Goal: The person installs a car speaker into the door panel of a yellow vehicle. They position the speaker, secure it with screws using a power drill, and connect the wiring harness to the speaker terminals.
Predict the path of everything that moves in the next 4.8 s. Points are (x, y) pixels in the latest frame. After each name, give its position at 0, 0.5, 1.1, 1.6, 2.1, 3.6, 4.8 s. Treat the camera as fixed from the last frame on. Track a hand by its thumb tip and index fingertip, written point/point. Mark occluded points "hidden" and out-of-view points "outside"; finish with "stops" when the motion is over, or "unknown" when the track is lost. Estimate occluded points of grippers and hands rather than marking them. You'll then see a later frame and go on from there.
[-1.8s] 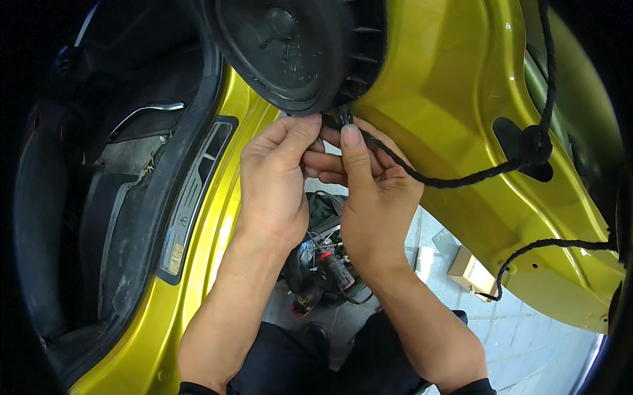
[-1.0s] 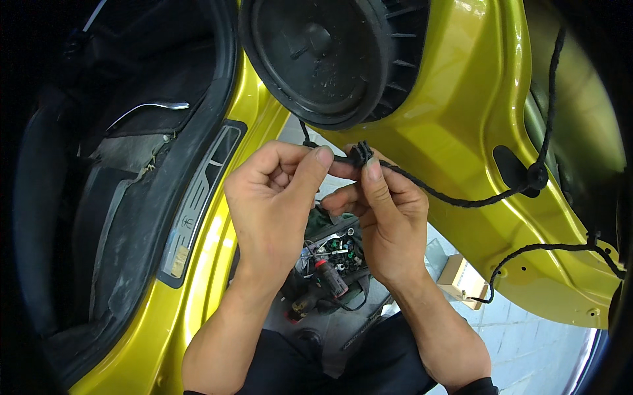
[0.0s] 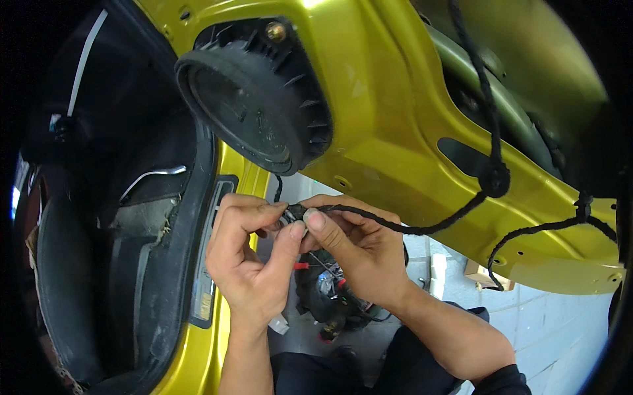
black wiring harness with plug connector: (295, 212) (294, 215) (313, 206) (333, 191) (373, 212) (247, 199) (245, 195)
left hand: (298, 227)/(279, 216) (302, 226)/(282, 214) (313, 218)/(306, 205) (325, 199)/(319, 182) (356, 220)/(364, 194) (277, 220)/(237, 182) (225, 226)/(229, 199)
right hand: (311, 221)/(301, 209) (310, 218)/(304, 216) (327, 204)/(323, 211) (340, 200)/(335, 192) (391, 209)/(393, 192) (302, 95)/(285, 31) (362, 135)/(247, 66)

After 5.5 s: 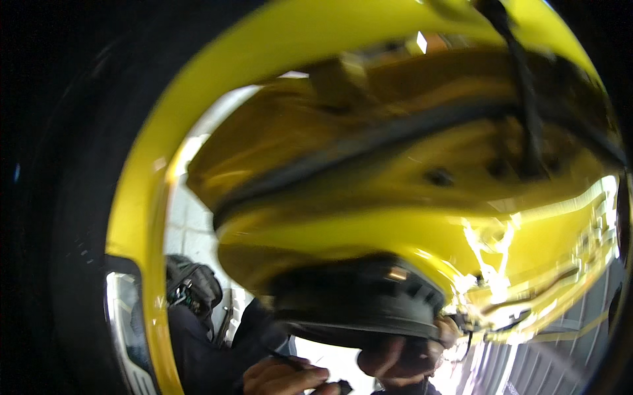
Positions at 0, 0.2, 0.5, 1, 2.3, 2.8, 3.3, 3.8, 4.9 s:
black wiring harness with plug connector: (341, 386) (312, 375) (288, 365) (266, 345) (438, 277) (328, 359) (288, 251) (316, 262) (330, 277)
left hand: (336, 389)/(322, 381) (313, 378)/(302, 369) (312, 375)/(291, 361) (276, 353)/(278, 349) (448, 287)/(449, 283) (340, 363)/(324, 354) (264, 251)/(258, 229) (295, 262)/(292, 238) (322, 294)/(318, 275)
right hand: (383, 338)/(403, 342) (361, 334)/(377, 339) (366, 345)/(378, 335) (366, 371)/(381, 353) (447, 295)/(436, 293) (386, 351)/(355, 338) (388, 337)/(408, 329) (367, 333)/(401, 331) (373, 348)/(414, 348)

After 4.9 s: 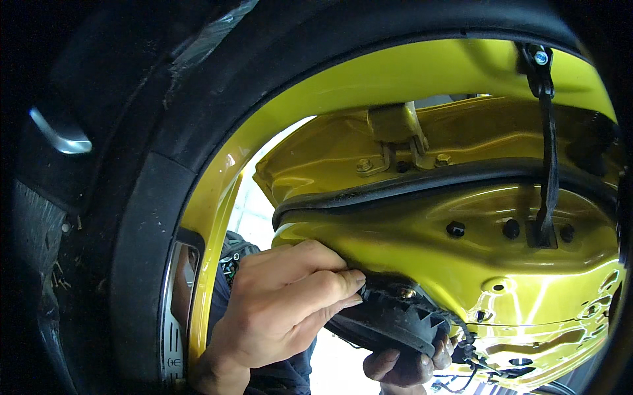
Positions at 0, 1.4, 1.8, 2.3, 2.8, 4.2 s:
black wiring harness with plug connector: (364, 286) (329, 345) (351, 343) (356, 361) (348, 340) (329, 366)
left hand: (354, 298)/(355, 283) (321, 346)/(325, 326) (333, 346)/(345, 332) (331, 355)/(351, 348) (323, 340)/(338, 330) (293, 357)/(300, 350)
right hand: (382, 353)/(413, 361) (372, 366)/(391, 364) (337, 347)/(344, 332) (315, 350)/(316, 336) (309, 343)/(307, 329) (339, 361)/(320, 346)

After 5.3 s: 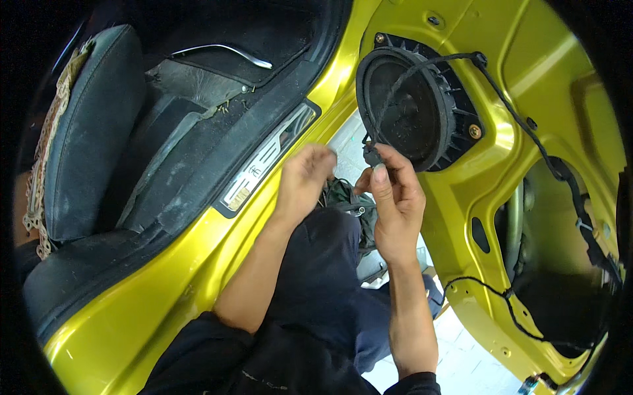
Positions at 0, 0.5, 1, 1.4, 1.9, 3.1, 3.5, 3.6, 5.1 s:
black wiring harness with plug connector: (372, 155) (393, 161) (337, 130) (362, 138) (374, 134) (370, 136) (367, 128) (368, 131) (383, 146)
red-handled metal pry tool: hidden (314, 201) (299, 231) (269, 225) (309, 200) (301, 194) (301, 177) (298, 181) (319, 183)
left hand: (333, 163)/(333, 161) (307, 199)/(306, 194) (297, 237)/(290, 231) (272, 277)/(265, 263) (303, 243)/(297, 224) (286, 240)/(290, 214) (294, 226)/(287, 201) (298, 225)/(287, 201) (318, 227)/(313, 204)
right hand: (375, 172)/(372, 148) (384, 175)/(380, 138) (329, 152)/(345, 117) (350, 148)/(345, 128) (357, 147)/(355, 129) (355, 146)/(357, 125) (357, 139)/(361, 125) (359, 140)/(362, 128) (403, 136)/(362, 140)

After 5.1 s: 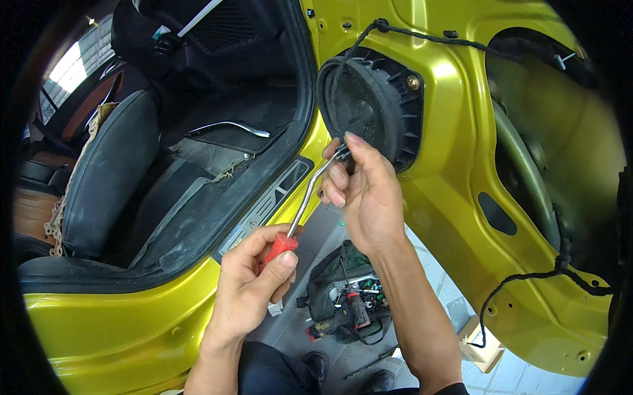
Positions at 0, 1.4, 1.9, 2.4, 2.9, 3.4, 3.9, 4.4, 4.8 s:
black wiring harness with plug connector: (343, 151) (351, 152) (353, 150) (358, 157) (357, 156) (360, 153) (357, 158) (354, 159) (356, 168)
red-handled metal pry tool: (300, 214) (302, 200) (304, 201) (303, 216) (296, 213) (312, 209) (305, 210) (313, 212) (320, 237)
left hand: (296, 254)/(294, 234) (294, 231)/(286, 212) (298, 223)/(285, 221) (301, 239)/(283, 243) (287, 238)/(266, 229) (309, 238)/(301, 237) (303, 228)/(304, 237) (312, 238)/(300, 250) (306, 241)/(324, 290)
right hand: (357, 133)/(323, 153) (357, 133)/(338, 145) (359, 134)/(340, 146) (361, 131)/(347, 152) (357, 134)/(348, 158) (358, 134)/(350, 156) (356, 134)/(346, 163) (373, 130)/(338, 158) (375, 132)/(356, 174)

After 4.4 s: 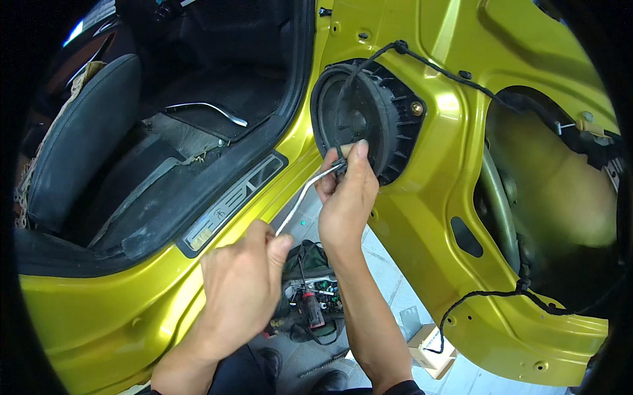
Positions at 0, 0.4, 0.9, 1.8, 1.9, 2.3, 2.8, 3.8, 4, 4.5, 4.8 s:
black wiring harness with plug connector: (340, 166) (341, 175) (345, 180) (356, 176) (356, 175) (360, 176) (341, 178) (351, 175) (353, 177) (342, 176) (347, 179)
red-handled metal pry tool: (292, 212) (299, 239) (297, 234) (302, 237) (304, 239) (313, 239) (292, 238) (295, 235) (299, 240) (283, 228) (283, 226)
left hand: (290, 239)/(273, 248) (285, 241)/(297, 291) (293, 261)/(275, 264) (306, 262)/(288, 265) (306, 264)/(288, 265) (310, 271)/(297, 279) (291, 264)/(272, 272) (293, 265)/(282, 274) (297, 267)/(283, 273) (279, 243)/(260, 261) (276, 229)/(267, 272)
right hand: (365, 142)/(324, 162) (366, 144)/(339, 180) (367, 144)/(338, 183) (370, 142)/(346, 182) (368, 144)/(347, 185) (367, 145)/(351, 189) (355, 144)/(331, 182) (362, 139)/(341, 186) (361, 141)/(342, 188) (355, 137)/(330, 182) (355, 136)/(336, 186)

